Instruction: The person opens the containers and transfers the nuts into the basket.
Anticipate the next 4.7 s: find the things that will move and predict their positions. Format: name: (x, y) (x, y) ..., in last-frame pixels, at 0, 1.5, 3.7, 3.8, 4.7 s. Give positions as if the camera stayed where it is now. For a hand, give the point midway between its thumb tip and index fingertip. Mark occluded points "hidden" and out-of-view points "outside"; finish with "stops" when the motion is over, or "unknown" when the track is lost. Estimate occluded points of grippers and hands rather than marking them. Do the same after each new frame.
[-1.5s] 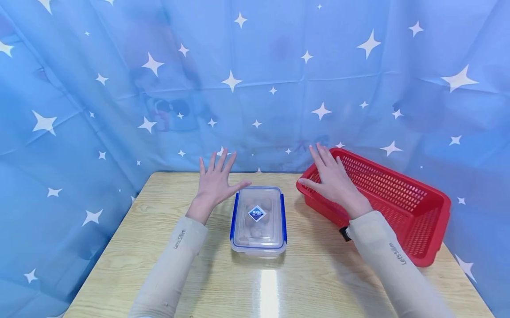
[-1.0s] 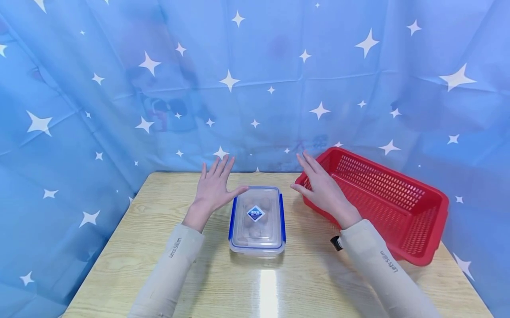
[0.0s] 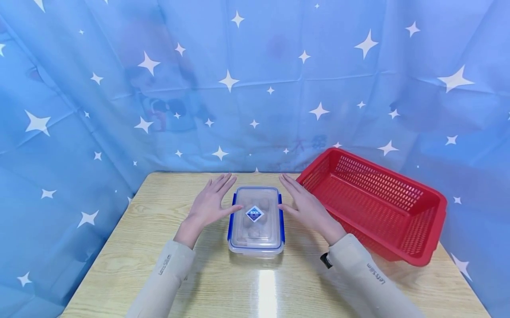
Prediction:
left hand: (245, 192) (245, 214) (245, 216) unknown
right hand: (286, 192) (284, 207) (293, 211) (291, 208) (285, 216)

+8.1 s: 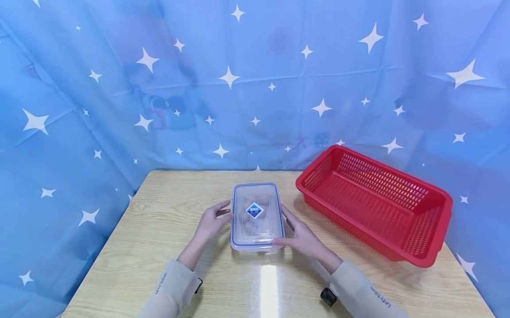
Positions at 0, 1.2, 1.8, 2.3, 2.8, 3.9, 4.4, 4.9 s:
clear plastic lid with blue rim: (257, 214) (257, 213) (257, 213) (256, 209) (254, 203) (247, 180) (247, 183) (250, 188)
left hand: (237, 208) (239, 214) (239, 212) (238, 208) (236, 201) (223, 180) (220, 181) (225, 186)
right hand: (283, 222) (281, 220) (281, 219) (281, 215) (282, 208) (282, 190) (286, 188) (289, 190)

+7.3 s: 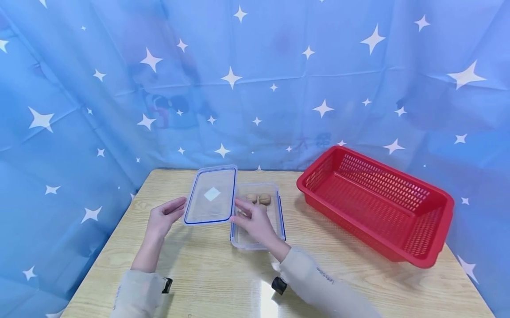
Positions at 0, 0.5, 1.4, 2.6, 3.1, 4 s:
clear plastic lid with blue rim: (212, 194) (199, 210) (200, 217) stops
left hand: (190, 204) (178, 216) (182, 222) (219, 204) (237, 210) (244, 222)
right hand: (239, 207) (222, 221) (211, 230) (248, 201) (258, 206) (251, 218)

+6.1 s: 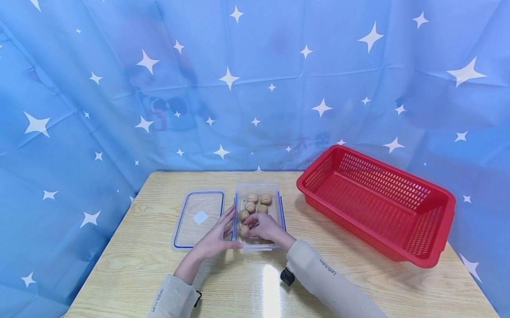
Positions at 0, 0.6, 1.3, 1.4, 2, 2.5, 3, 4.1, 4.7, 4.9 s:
brown walnut: (244, 231) (243, 230) (246, 219) (246, 217) (251, 205) (265, 185) (292, 163) (338, 162) (337, 181) (338, 187)
right hand: (250, 231) (250, 231) (253, 220) (254, 218) (259, 204) (273, 184) (302, 162) (347, 162) (345, 181) (345, 187)

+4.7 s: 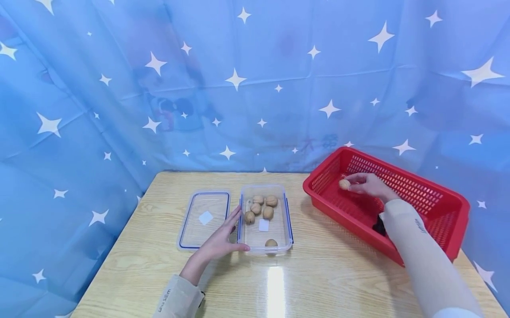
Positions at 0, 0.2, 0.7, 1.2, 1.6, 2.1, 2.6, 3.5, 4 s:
right hand: (352, 184) (352, 189) (358, 189) (362, 177) (362, 169) (358, 159) (349, 151) (327, 158) (313, 169)

